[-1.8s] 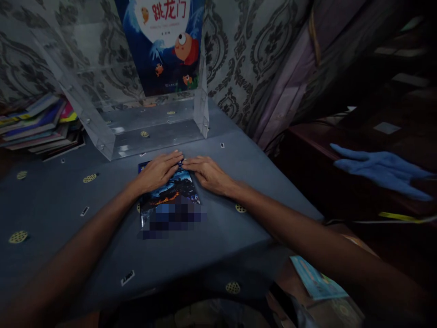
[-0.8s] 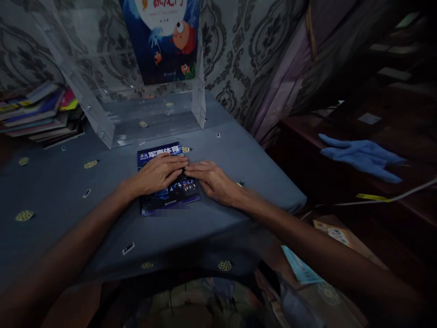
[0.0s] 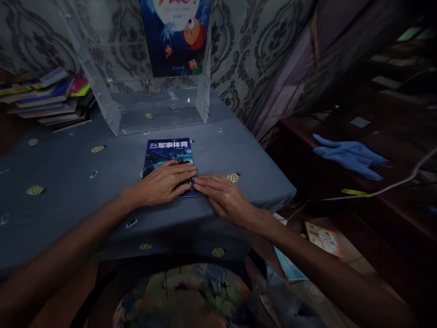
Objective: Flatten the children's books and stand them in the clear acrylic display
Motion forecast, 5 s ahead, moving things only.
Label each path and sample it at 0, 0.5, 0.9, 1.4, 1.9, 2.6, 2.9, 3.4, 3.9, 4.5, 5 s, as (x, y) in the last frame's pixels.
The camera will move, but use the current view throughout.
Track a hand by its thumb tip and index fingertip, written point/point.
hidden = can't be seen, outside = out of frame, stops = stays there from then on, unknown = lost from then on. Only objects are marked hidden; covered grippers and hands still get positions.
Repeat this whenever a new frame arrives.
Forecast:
dark blue book with white Chinese title: (169, 166) (168, 157) (166, 143) (165, 145) (165, 148) (161, 148) (160, 148) (161, 150) (160, 147) (165, 148) (165, 149)
left hand: (191, 187)/(199, 174) (192, 188)/(198, 165) (189, 169)/(193, 151) (190, 169)/(194, 156) (186, 176)/(194, 168) (192, 185)/(193, 168) (191, 186)/(192, 168) (158, 191)/(159, 176) (150, 189)/(153, 179) (150, 189)/(154, 176) (147, 185)/(154, 175)
right hand: (206, 194)/(189, 188) (202, 183)/(184, 178) (196, 165)/(180, 160) (200, 164)/(186, 169) (201, 162)/(184, 158) (198, 164)/(182, 163) (199, 164)/(181, 163) (199, 166)/(183, 166) (149, 184)/(138, 175) (143, 147)/(133, 143) (164, 141)/(159, 133)

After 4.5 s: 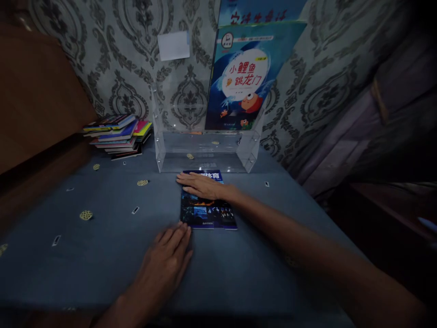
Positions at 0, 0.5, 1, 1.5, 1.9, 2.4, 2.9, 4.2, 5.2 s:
dark blue book with white Chinese title: (207, 198) (206, 198) (205, 200) (204, 202) (210, 189) (208, 213) (204, 212) (203, 213) (197, 212)
left hand: (188, 248)/(193, 229) (187, 243)/(194, 230) (191, 182)/(188, 176) (183, 177)/(186, 177) (181, 157)/(190, 161) (197, 181)/(202, 200) (195, 196)/(199, 202) (185, 198)/(188, 191) (194, 200)/(195, 187)
right hand: (183, 190)/(174, 183) (204, 187)/(199, 177) (217, 199)/(214, 188) (220, 197)/(216, 180) (229, 187)/(223, 191) (225, 207)/(211, 203) (220, 212)/(211, 209) (208, 209)/(200, 199) (214, 189)/(205, 181)

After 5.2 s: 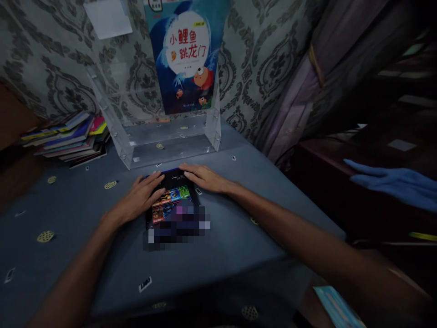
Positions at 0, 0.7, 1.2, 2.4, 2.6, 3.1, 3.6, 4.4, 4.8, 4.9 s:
dark blue book with white Chinese title: (172, 200) (172, 206) (173, 204) (171, 205) (176, 202) (176, 201) (176, 204) (178, 209) (185, 222) (185, 227)
left hand: (165, 190)/(166, 176) (197, 210)/(202, 188) (194, 220)/(208, 207) (171, 184)/(178, 180) (176, 189)/(181, 179) (177, 190)/(182, 179) (176, 188)/(181, 177) (178, 191)/(183, 178) (183, 202)/(187, 186) (184, 206)/(188, 189)
right hand: (183, 175)/(175, 169) (183, 175)/(176, 166) (182, 182)/(175, 168) (174, 272)/(153, 238) (184, 260)/(164, 225) (194, 226)/(183, 195) (194, 250)/(184, 210) (196, 260)/(186, 223) (200, 281)/(194, 241) (205, 290)/(196, 247)

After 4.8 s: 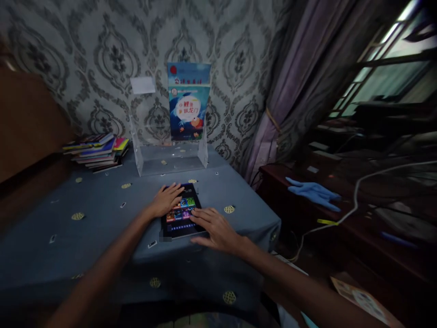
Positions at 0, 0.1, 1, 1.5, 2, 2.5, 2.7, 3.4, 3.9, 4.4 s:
dark blue book with white Chinese title: (182, 210) (182, 212) (180, 224) (190, 193) (179, 181) (172, 169) (170, 165) (184, 107) (191, 123) (193, 133)
left hand: (181, 198)/(185, 189) (182, 200)/(185, 190) (179, 197)/(186, 213) unknown
right hand: (190, 242)/(188, 219) (193, 248)/(189, 222) (196, 222)/(200, 224) (201, 181)/(200, 186) (191, 177)/(190, 174) (185, 158)/(181, 162) (179, 146)/(173, 157) (200, 104)/(194, 106) (206, 120)/(202, 125) (208, 131)/(207, 129)

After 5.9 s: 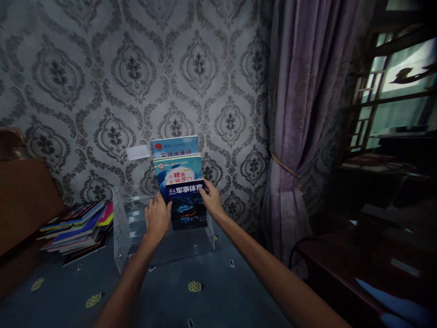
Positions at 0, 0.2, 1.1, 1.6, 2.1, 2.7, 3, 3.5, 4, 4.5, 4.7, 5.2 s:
left hand: (168, 201)/(162, 192) (168, 201)/(158, 189) (172, 187)/(159, 175) (168, 187)/(160, 173) (167, 188)/(160, 173) (105, 225)/(110, 213) (66, 233)/(69, 226) (87, 219)/(79, 212) (79, 220)/(78, 219) (86, 217)/(87, 217) stops
right hand: (199, 187)/(197, 178) (200, 188)/(200, 176) (192, 166)/(191, 165) (192, 168)/(191, 167) (191, 169)/(190, 166) (183, 232)/(180, 217) (177, 246)/(170, 233) (178, 280)/(169, 273) (178, 282)/(171, 277) (180, 281)/(174, 276) stops

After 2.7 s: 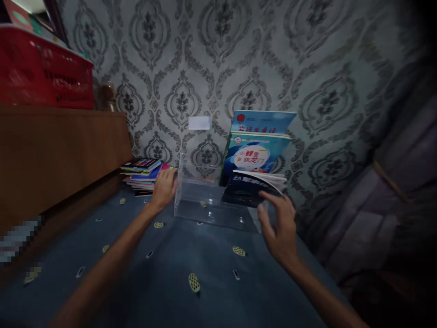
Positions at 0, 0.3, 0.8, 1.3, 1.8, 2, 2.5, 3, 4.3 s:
black and magenta book: (141, 165) (141, 165) (142, 164) (140, 163) (143, 162) (144, 163) (143, 162) (129, 174) (151, 257)
left hand: (176, 177)/(179, 169) (143, 175)/(144, 171) (152, 170)/(147, 163) (147, 169)/(145, 168) (151, 168)/(151, 169) (151, 169)/(151, 170) (150, 168)/(150, 170) (138, 179)/(141, 177) (159, 236)/(160, 224)
right hand: (260, 206)/(260, 192) (249, 215)/(244, 203) (233, 241)/(226, 233) (232, 243)/(225, 236) (234, 243)/(227, 236) (235, 243)/(228, 237) (235, 244)/(228, 238) (234, 244)/(227, 240) (233, 247)/(225, 244)

